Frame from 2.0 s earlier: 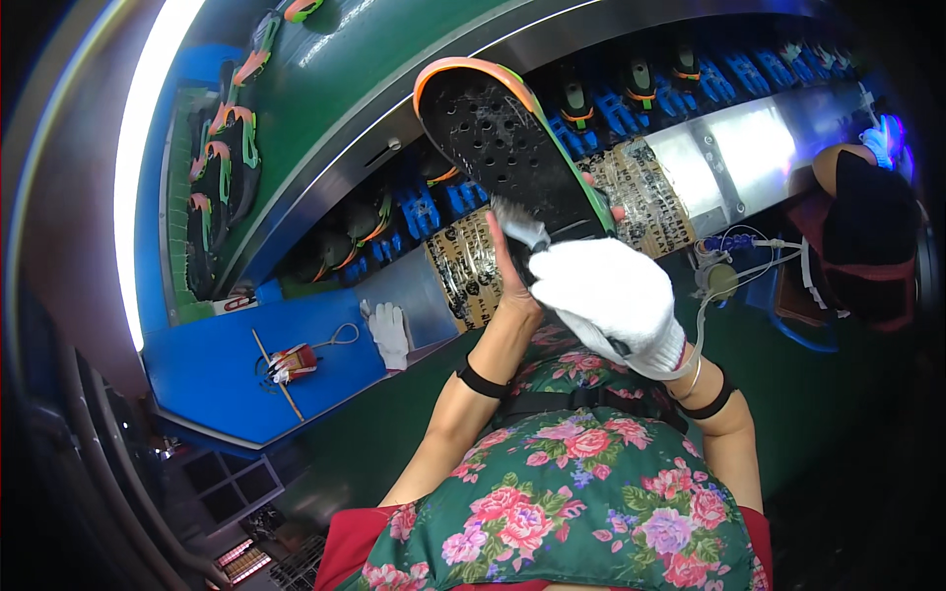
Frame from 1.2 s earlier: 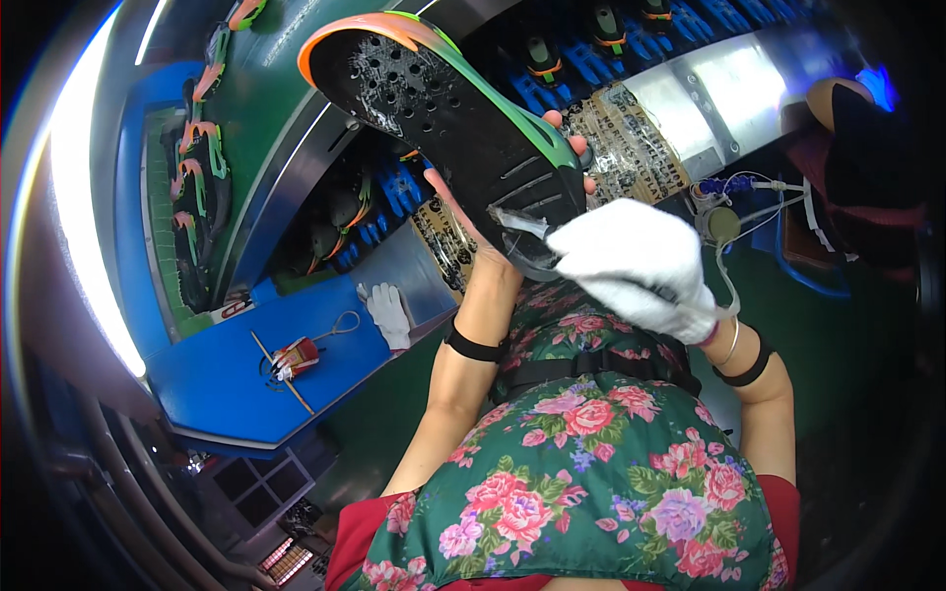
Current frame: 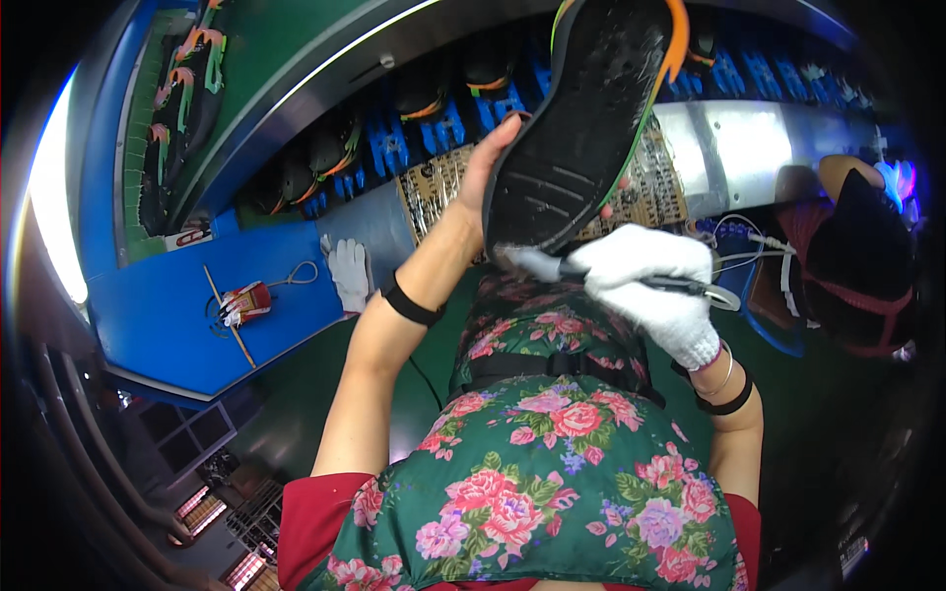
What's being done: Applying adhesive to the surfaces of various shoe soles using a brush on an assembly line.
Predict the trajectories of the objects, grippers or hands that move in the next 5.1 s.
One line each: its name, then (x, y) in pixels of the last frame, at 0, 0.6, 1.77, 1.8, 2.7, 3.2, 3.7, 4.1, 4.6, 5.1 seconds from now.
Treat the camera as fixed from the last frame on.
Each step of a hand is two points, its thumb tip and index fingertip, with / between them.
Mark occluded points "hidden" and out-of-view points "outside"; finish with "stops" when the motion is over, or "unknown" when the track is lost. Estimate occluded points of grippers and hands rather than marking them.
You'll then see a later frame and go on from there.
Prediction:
glue brush with feed tube: (576, 272) (649, 198) (705, 205) (708, 204) (594, 168) (596, 147) (531, 219) (557, 223) (548, 259) (563, 263)
black sole with orange and green trim: (588, 121) (377, 77) (271, 4) stops
black sole with orange and green trim: hidden hidden (407, 86) (416, 124) (553, 216) (562, 216) (528, 189) (530, 186) (518, 161) (499, 142)
left hand: (511, 108)/(611, 134) (254, 174)/(424, 70) (263, 69)/(258, 51) (259, 89)/(257, 65) (448, 180)/(566, 174) (450, 184)/(563, 168) (463, 191)/(545, 186) (437, 151)/(562, 140) (420, 143)/(573, 143) (373, 154)/(548, 116)
right hand: (595, 290)/(594, 278) (660, 239)/(668, 224) (708, 228)/(715, 212) (721, 229)/(729, 213) (608, 203)/(604, 180) (600, 246)/(589, 191) (559, 281)/(540, 268) (579, 274)/(572, 256) (565, 311)/(552, 300) (578, 317)/(571, 302)

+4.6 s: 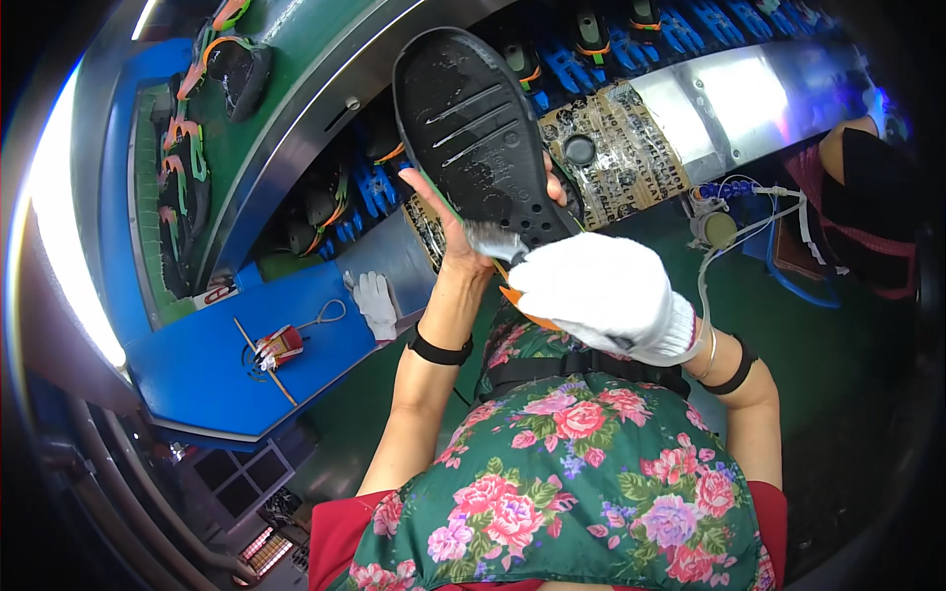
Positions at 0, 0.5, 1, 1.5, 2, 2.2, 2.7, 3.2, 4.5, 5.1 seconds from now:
glue brush with feed tube: (525, 256) (540, 257) (551, 264) (546, 271) (550, 262) (562, 258) (547, 321) (559, 279) (614, 185) (540, 164)
black sole with orange and green trim: (485, 170) (457, 157) (439, 155) (445, 141) (464, 139) (470, 134) (531, 153) (583, 177) (557, 174) (563, 188)
left hand: (393, 175)/(533, 139) (352, 194)/(495, 121) (335, 216)/(473, 119) (329, 195)/(469, 90) (345, 174)/(480, 82) (347, 167)/(482, 75) (418, 107)/(544, 75) (521, 119)/(606, 157) (478, 205)/(565, 175) (497, 230)/(577, 200)
right hand: (553, 302)/(534, 294) (568, 306)/(551, 292) (578, 297)/(575, 288) (575, 310)/(560, 300) (571, 302)/(567, 296) (581, 289)/(577, 284) (575, 337)/(566, 332) (585, 318)/(567, 315) (637, 241)/(627, 217) (579, 247)/(547, 212)

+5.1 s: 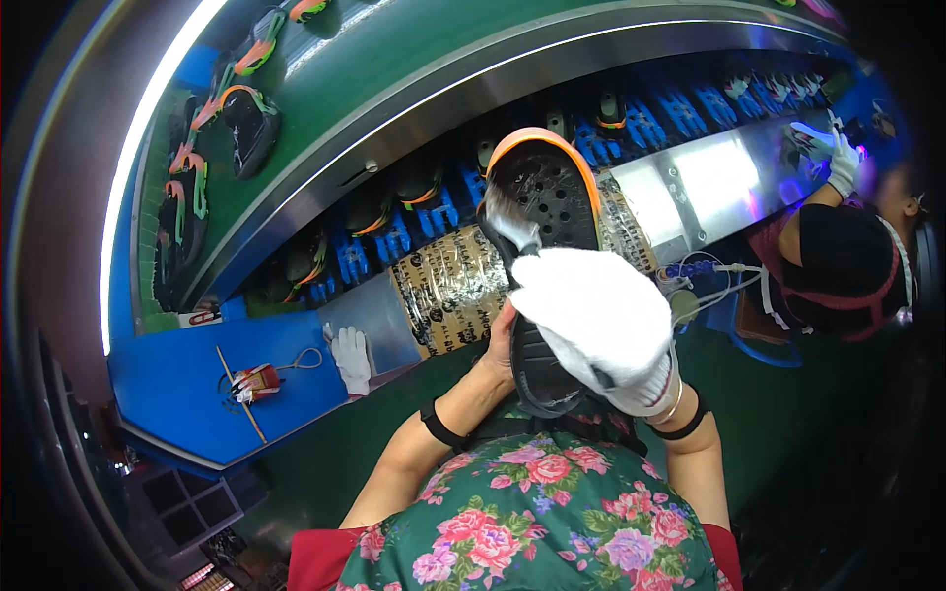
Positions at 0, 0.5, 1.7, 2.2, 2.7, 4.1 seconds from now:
glue brush with feed tube: (532, 250) (550, 247) (518, 335) (550, 317) (546, 340) (594, 273)
black sole with orange and green trim: (544, 266) (521, 259) (482, 209) (521, 213) (570, 229) (427, 227)
left hand: (484, 299)/(555, 277) (474, 275)/(544, 264) (425, 226)/(526, 183) (439, 221)/(554, 188) (503, 211)/(574, 220) (366, 281)/(480, 217)
right hand: (557, 319)/(535, 290) (565, 310)/(552, 288) (543, 371)/(533, 369) (559, 362)/(554, 353) (558, 383)/(546, 372) (608, 292)/(613, 285)

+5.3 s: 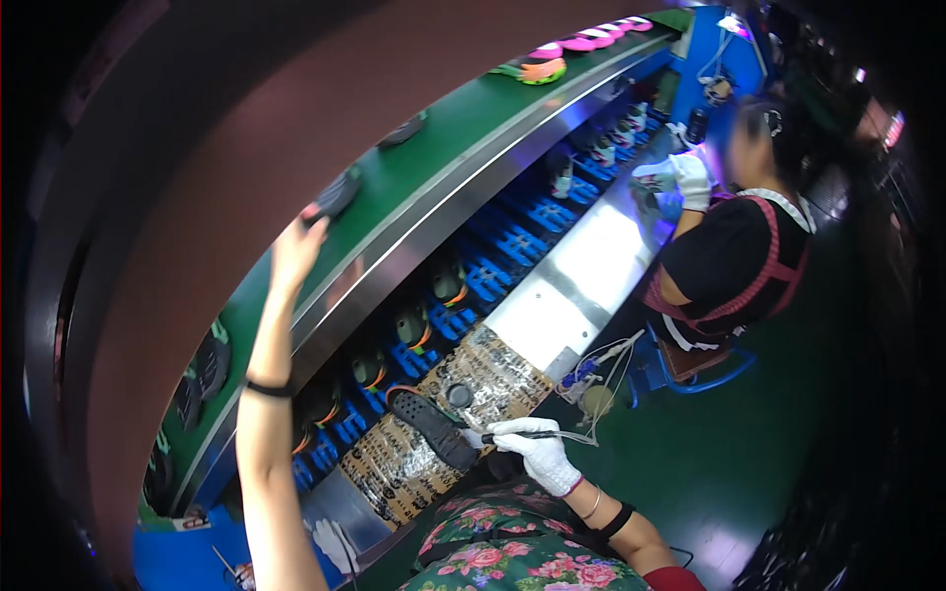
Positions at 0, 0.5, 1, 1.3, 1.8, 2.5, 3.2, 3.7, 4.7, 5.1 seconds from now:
glue brush with feed tube: (503, 437) (475, 398) (422, 422) (422, 413) (404, 415) (409, 423) (409, 450) (429, 445) (445, 472) (454, 476)
black sole with orange and green trim: (336, 195) (323, 452) (435, 474) (432, 445) (449, 435) (434, 433) (426, 432) (416, 434) (375, 416) (371, 414)
left hand: (323, 224)/(316, 214) (217, 407)/(228, 389) (355, 450)/(432, 421) (371, 445)/(450, 426) (388, 451)/(449, 417) (371, 449)/(430, 415) (386, 449)/(453, 416) (378, 439)/(444, 417) (329, 454)/(418, 418) (355, 426)/(415, 414)
right hand: (501, 441)/(497, 431) (489, 411)/(482, 399) (432, 433)/(423, 416) (440, 424)/(428, 407) (442, 451)/(412, 433) (438, 463)/(425, 451) (437, 483)/(415, 471) (454, 480)/(434, 471) (470, 495)/(460, 488) (475, 497)/(471, 491)

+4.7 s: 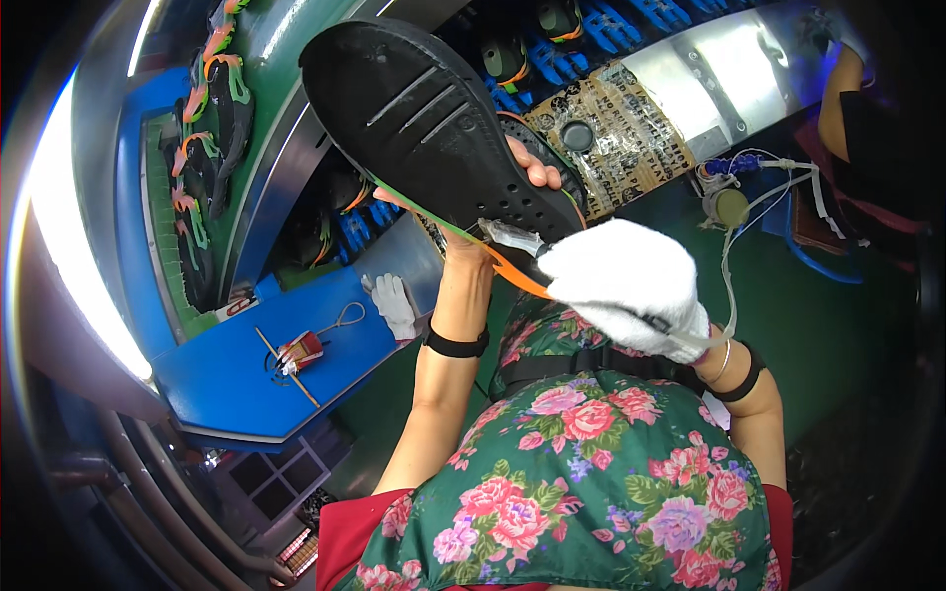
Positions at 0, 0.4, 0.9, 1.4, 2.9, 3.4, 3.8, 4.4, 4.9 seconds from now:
glue brush with feed tube: (544, 251) (554, 259) (558, 260) (551, 259) (584, 282) (601, 252) (569, 259) (517, 223) (525, 197)
black sole with orange and green trim: (446, 151) (440, 147) (438, 137) (458, 128) (534, 174) (551, 209) (536, 205) (558, 212) (524, 194)
left hand: (373, 209)/(514, 158) (413, 165)/(510, 152) (447, 158)/(502, 137) (370, 180)/(516, 130) (489, 131)/(568, 149) (510, 210)/(552, 209) (466, 233)/(555, 195) (507, 235)/(578, 212) (473, 213)/(550, 191)
right hand: (572, 296)/(563, 284) (576, 299)/(575, 291) (585, 290)/(581, 282) (578, 290)/(577, 283) (593, 288)/(584, 281) (606, 284)/(594, 270) (589, 292)/(580, 287) (556, 295)/(515, 272) (559, 260)/(531, 248)

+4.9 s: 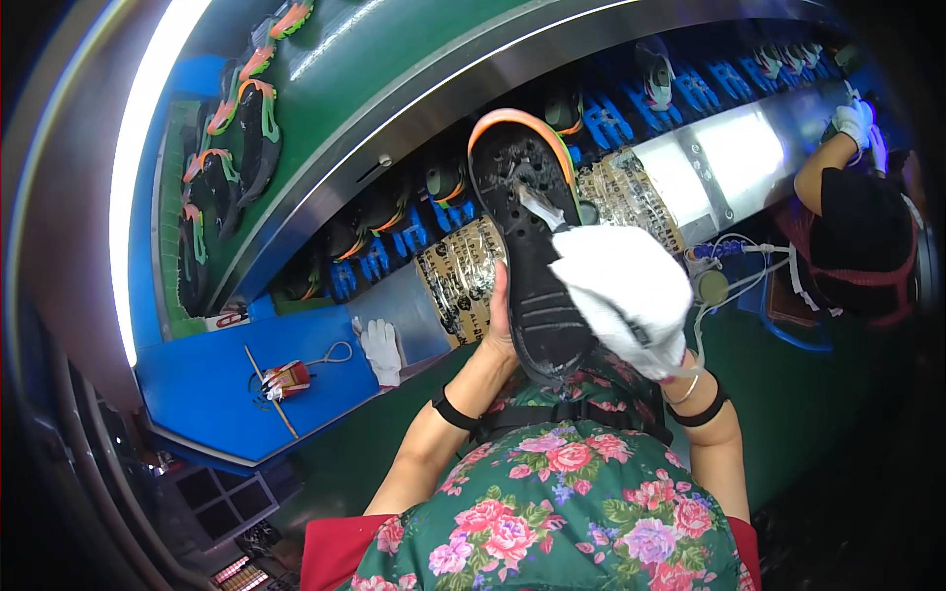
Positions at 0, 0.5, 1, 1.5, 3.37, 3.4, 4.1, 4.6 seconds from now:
glue brush with feed tube: (562, 228) (519, 285) (546, 272) (544, 340) (599, 257) (600, 256) (639, 255) (623, 250)
black sole with orange and green trim: (534, 245) (503, 192) (499, 187) (537, 212) (289, 91) stops
black sole with reddish toe rim: (546, 228) (546, 228) (546, 228) (546, 228) (546, 228) (546, 228) (550, 241) (470, 280)
left hand: (488, 256)/(554, 247) (457, 217)/(565, 185) (452, 198)/(552, 166) (445, 200)/(563, 163) (256, 165)/(319, 102) (264, 162)/(323, 107) (565, 231)/(563, 215) (496, 288)/(491, 272)
right hand: (582, 286)/(566, 268) (542, 329)/(527, 317) (563, 322)/(546, 309) (569, 374)/(559, 360) (619, 267)/(616, 243) (618, 266)/(615, 242) (655, 258)/(652, 243) (643, 252)/(641, 237)

